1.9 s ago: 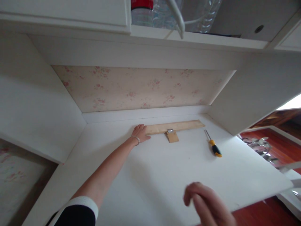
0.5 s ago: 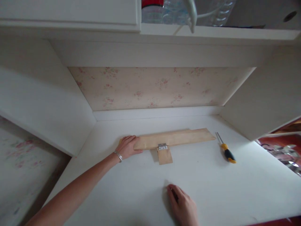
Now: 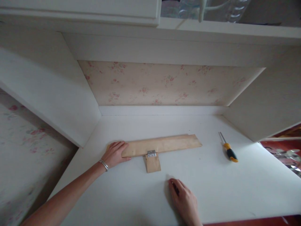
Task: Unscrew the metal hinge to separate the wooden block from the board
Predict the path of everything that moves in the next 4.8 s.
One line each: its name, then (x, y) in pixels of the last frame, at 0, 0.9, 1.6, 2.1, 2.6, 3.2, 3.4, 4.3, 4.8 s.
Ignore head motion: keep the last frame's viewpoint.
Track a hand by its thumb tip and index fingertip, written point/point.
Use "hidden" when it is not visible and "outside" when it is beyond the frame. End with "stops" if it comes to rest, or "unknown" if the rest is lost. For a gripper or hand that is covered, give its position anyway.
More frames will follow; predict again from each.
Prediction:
long wooden board with hinged block: (153, 146) (150, 147) (149, 147) stops
yellow and black screwdriver: (228, 147) (228, 147) (225, 147) (206, 141) (163, 149) (152, 144) (150, 144) (141, 140) (139, 143)
left hand: (129, 158)/(129, 145) (128, 157)/(128, 149) (143, 164)/(143, 161) (147, 157)/(146, 163) (146, 157)/(144, 164) (145, 157)/(144, 163) (144, 157)/(144, 163) (145, 157)/(144, 162) (143, 155)/(145, 161)
right hand: (171, 183)/(168, 182) (199, 159)/(198, 158) (227, 153)/(230, 153) (214, 145)/(222, 146) (172, 143)/(176, 139) (157, 138)/(160, 135) (155, 137)/(158, 134) (141, 132)/(143, 128) (144, 139)/(141, 139)

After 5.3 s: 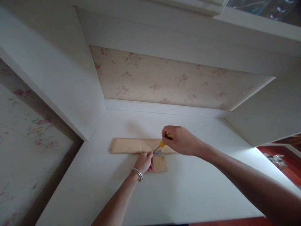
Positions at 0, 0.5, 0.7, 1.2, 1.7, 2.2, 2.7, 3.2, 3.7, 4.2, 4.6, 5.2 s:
left hand: (153, 152)/(155, 159) (153, 152)/(154, 160) (153, 152)/(154, 160) (154, 151)/(153, 162) stops
right hand: (167, 138)/(165, 140) (161, 135)/(160, 134) (159, 138)/(159, 132) (161, 132)/(161, 131) (163, 136)/(160, 131) (161, 131)/(162, 131) (162, 135)/(158, 130) (162, 133)/(161, 130) (161, 137)/(159, 129) (161, 131)/(165, 129) (160, 134)/(162, 130) (159, 135)/(161, 128)

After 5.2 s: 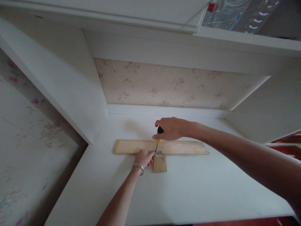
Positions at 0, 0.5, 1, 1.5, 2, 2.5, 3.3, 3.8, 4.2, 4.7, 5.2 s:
yellow and black screwdriver: (159, 140) (161, 139) (160, 140) (159, 139) (159, 139) (160, 139) (158, 134) (177, 150) (176, 153) (175, 155) (170, 153)
left hand: (155, 151)/(152, 163) (154, 151)/(152, 163) (154, 151)/(152, 162) (154, 151)/(153, 162) (152, 156)/(155, 153) (150, 156)/(156, 153) (149, 155)/(151, 154) (156, 157)/(155, 162) stops
right hand: (157, 135)/(159, 128) (157, 131)/(160, 129) (160, 134)/(160, 131) (159, 136)/(156, 129) (157, 135)/(156, 127) (159, 134)/(161, 130) (164, 132)/(158, 131) (186, 147)/(186, 145) (184, 151)/(185, 150) (182, 152)/(183, 151) (176, 147)/(175, 147)

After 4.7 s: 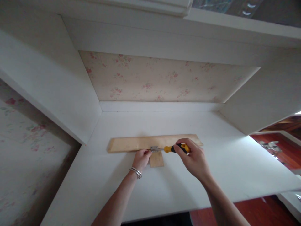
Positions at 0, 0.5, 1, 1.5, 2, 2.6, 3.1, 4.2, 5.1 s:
long wooden board with hinged block: (155, 143) (155, 147) (155, 151) stops
yellow and black screwdriver: (169, 149) (164, 148) (165, 153) (163, 152) (165, 145) (162, 146) (162, 142) (154, 146) (155, 143)
right hand: (176, 146)/(177, 145) (170, 141)/(169, 142) (169, 145)/(169, 147) (168, 144)/(167, 145) (170, 134)/(170, 136) (165, 136)/(165, 136) (165, 132)/(166, 133) (154, 139)/(154, 133) (154, 137)/(154, 131)

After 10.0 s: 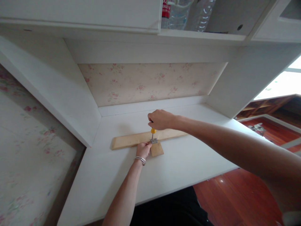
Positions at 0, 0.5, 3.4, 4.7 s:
right hand: (152, 126)/(151, 122) (154, 126)/(151, 121) (153, 121)/(151, 116) (155, 121)/(152, 116)

